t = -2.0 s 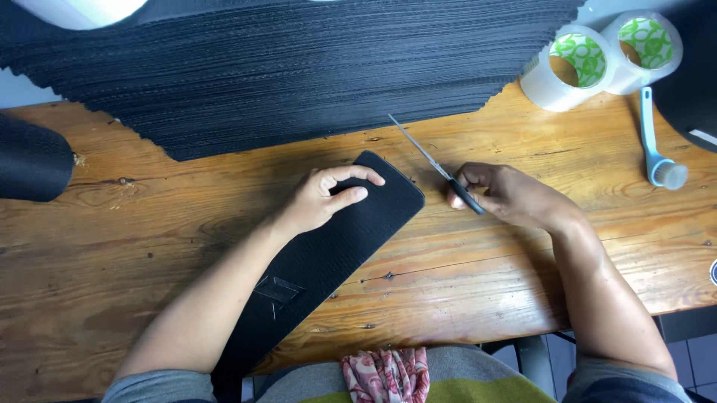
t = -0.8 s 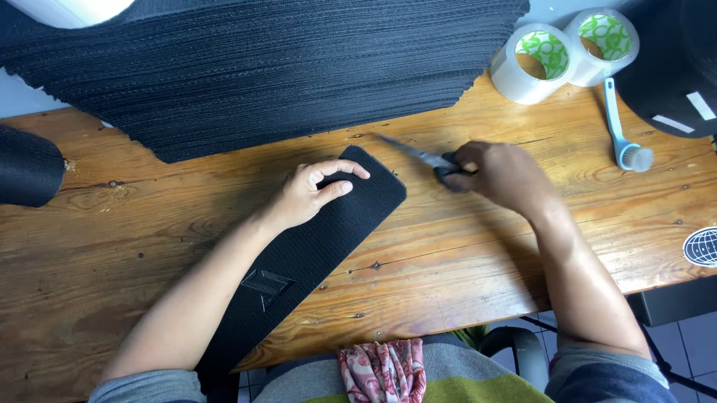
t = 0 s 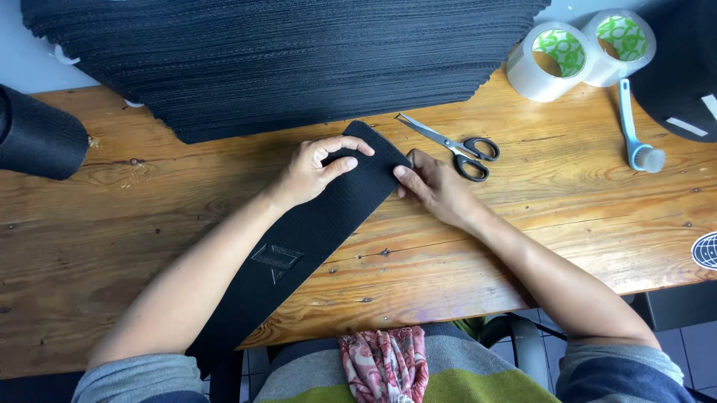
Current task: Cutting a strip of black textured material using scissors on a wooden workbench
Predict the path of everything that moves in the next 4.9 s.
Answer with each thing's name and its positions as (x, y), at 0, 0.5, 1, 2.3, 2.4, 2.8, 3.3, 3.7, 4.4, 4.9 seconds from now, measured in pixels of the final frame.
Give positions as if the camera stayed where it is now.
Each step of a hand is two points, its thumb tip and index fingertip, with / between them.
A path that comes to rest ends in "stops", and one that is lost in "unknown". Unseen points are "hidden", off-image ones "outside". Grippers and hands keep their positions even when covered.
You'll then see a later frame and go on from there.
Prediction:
black-handled scissors: (450, 144) (450, 144) (450, 144) (426, 150) (429, 155) (425, 154) (413, 153) stops
left hand: (356, 159)/(370, 150) (355, 165)/(367, 154) (354, 164)/(366, 154) (357, 164)/(370, 150) (357, 164)/(372, 151) (359, 166)/(376, 157) (359, 169)/(379, 161) (356, 170)/(379, 165) (359, 169)/(385, 165) (361, 170)/(385, 165)
right hand: (398, 171)/(403, 182) (399, 172)/(403, 187) (403, 171)/(410, 183) (443, 176)/(444, 172) (436, 186)/(442, 171) (442, 183)/(440, 162) (441, 176)/(440, 150) (443, 177)/(443, 147) stops

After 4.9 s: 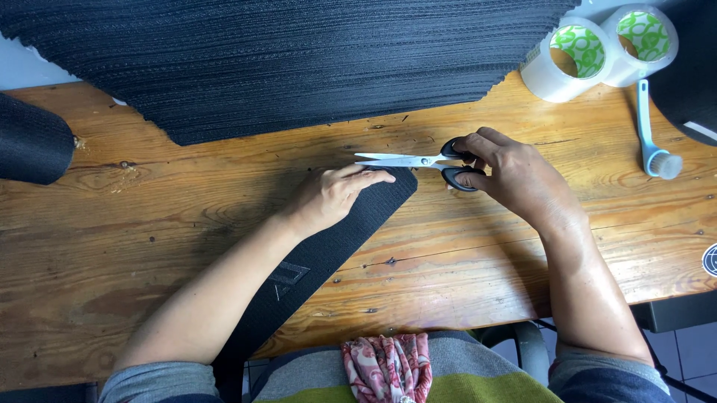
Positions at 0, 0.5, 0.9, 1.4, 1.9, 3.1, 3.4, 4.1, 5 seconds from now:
black-handled scissors: (425, 161) (425, 160) (465, 148) (448, 161) (450, 176) (438, 185) (435, 191) (474, 147) (476, 169)
left hand: (367, 179)/(393, 175) (367, 179)/(396, 173) (363, 171)/(377, 156) (360, 169)/(372, 154) (359, 171)/(372, 157) (358, 169)/(370, 158) (357, 167)/(369, 156) (361, 171)/(359, 178) (381, 187)/(378, 142)
right hand: (457, 184)/(454, 152) (456, 181)/(462, 156) (475, 177)/(473, 160) (459, 192)/(466, 183) (456, 204)/(466, 202) (451, 217)/(470, 211) (448, 215)/(460, 217) (500, 171)/(512, 144) (406, 180)/(416, 185)

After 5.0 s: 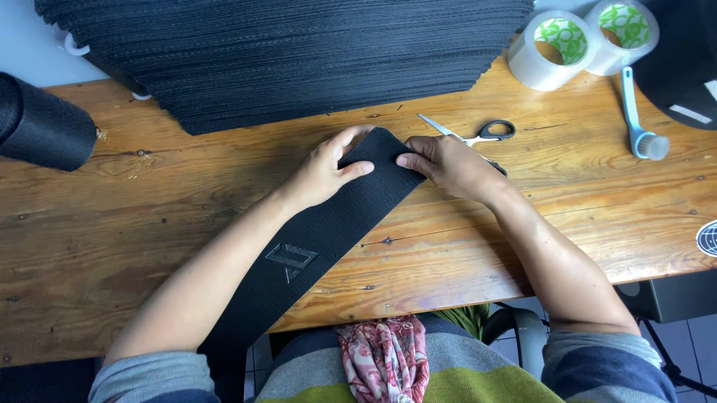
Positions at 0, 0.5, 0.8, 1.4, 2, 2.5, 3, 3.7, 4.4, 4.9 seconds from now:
black textured strip with logo: (290, 259) (306, 220) (319, 201) (342, 176) (288, 151) (264, 144) (280, 153) (293, 157) (296, 155) (298, 153)
left hand: (376, 165)/(373, 124) (341, 171)/(326, 154) (340, 148)/(322, 128) (316, 131)/(311, 107) (209, 146)/(211, 136) (197, 156)/(205, 157) (209, 188)/(207, 193) (172, 195)/(158, 183) (169, 186)/(150, 207) (162, 183)/(155, 194)
right hand: (401, 161)/(411, 167) (432, 126)/(437, 137) (434, 111)/(434, 109) (345, 225)/(356, 207) (386, 173)/(391, 153) (414, 135)/(420, 130) (426, 136)/(433, 133) (438, 134)/(444, 136) (452, 128)/(456, 125) (453, 129)/(457, 129)

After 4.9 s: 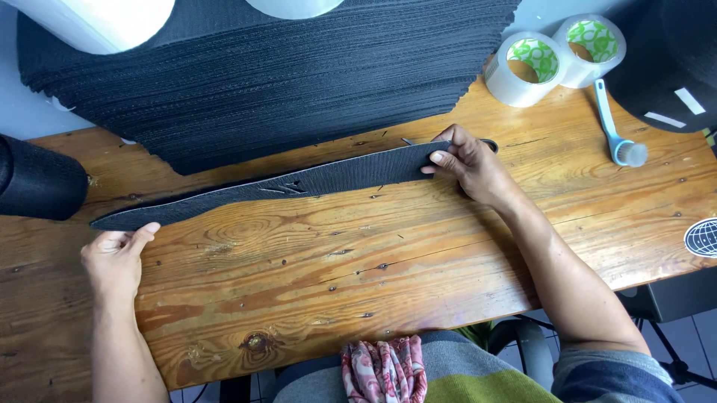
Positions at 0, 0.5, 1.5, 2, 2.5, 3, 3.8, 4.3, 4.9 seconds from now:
black textured strip with logo: (287, 187) (289, 193) (289, 185) (315, 169) (327, 164) (322, 165) (323, 166) (303, 189) (287, 240)
left hand: (154, 225)/(148, 236) (158, 226)/(148, 235) (155, 226)/(142, 239) (167, 213)/(160, 219) (180, 205)/(170, 203) (172, 208)/(164, 208) (176, 209)/(167, 209) (161, 231)/(152, 232) (323, 192)/(321, 158)
right hand: (435, 155)/(439, 154) (439, 159)/(441, 154) (440, 154)/(443, 151) (459, 141)/(473, 140) (468, 135)/(493, 137) (464, 139)/(492, 142) (465, 140)/(492, 142) (442, 157)/(466, 156) (414, 184)/(421, 182)

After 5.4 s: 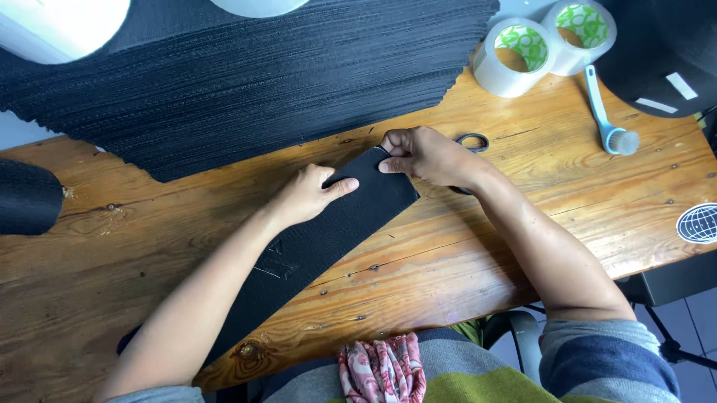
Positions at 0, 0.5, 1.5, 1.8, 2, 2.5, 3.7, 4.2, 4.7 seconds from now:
left hand: (356, 176)/(325, 197) (348, 183)/(319, 201) (342, 177)/(313, 199) (342, 181)/(314, 200) (343, 182)/(314, 200) (344, 178)/(316, 199) (334, 183)/(325, 189) (335, 181)/(330, 181) (336, 181)/(320, 193)
right hand: (378, 169)/(388, 168) (389, 188)/(401, 193) (393, 187)/(397, 187) (393, 187)/(396, 187) (394, 188)/(396, 188) (394, 187)/(394, 188) (397, 172)/(397, 170) (397, 167)/(400, 160) (389, 177)/(390, 177)

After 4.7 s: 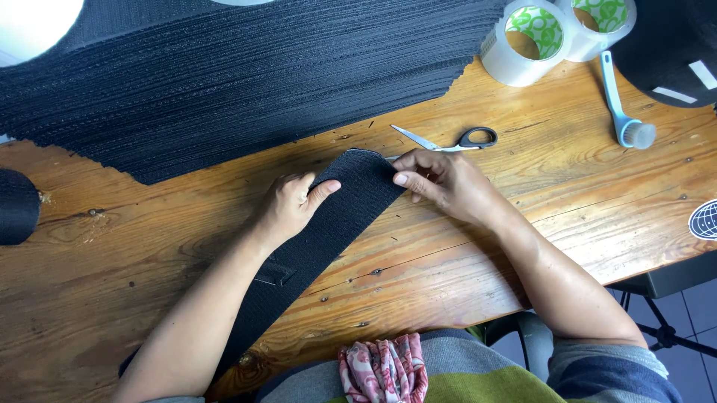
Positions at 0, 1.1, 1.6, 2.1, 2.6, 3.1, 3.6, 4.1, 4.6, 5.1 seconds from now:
black textured strip with logo: (274, 273) (353, 168) (370, 140) (370, 140) (371, 141) (373, 142) stops
left hand: (335, 182)/(318, 194) (237, 217)/(236, 159) (211, 199)/(204, 202) (207, 193)/(202, 201) (210, 196)/(199, 208) (214, 199)/(207, 199) (210, 193)/(206, 205) (214, 191)/(206, 202) stops
right hand: (392, 179)/(393, 178) (489, 111)/(481, 112) (523, 93)/(521, 100) (521, 93)/(517, 97) (520, 92)/(515, 93) (519, 93)/(518, 100) (521, 91)/(521, 102) (522, 93)/(522, 99) (522, 92)/(524, 105) (524, 89)/(522, 97)

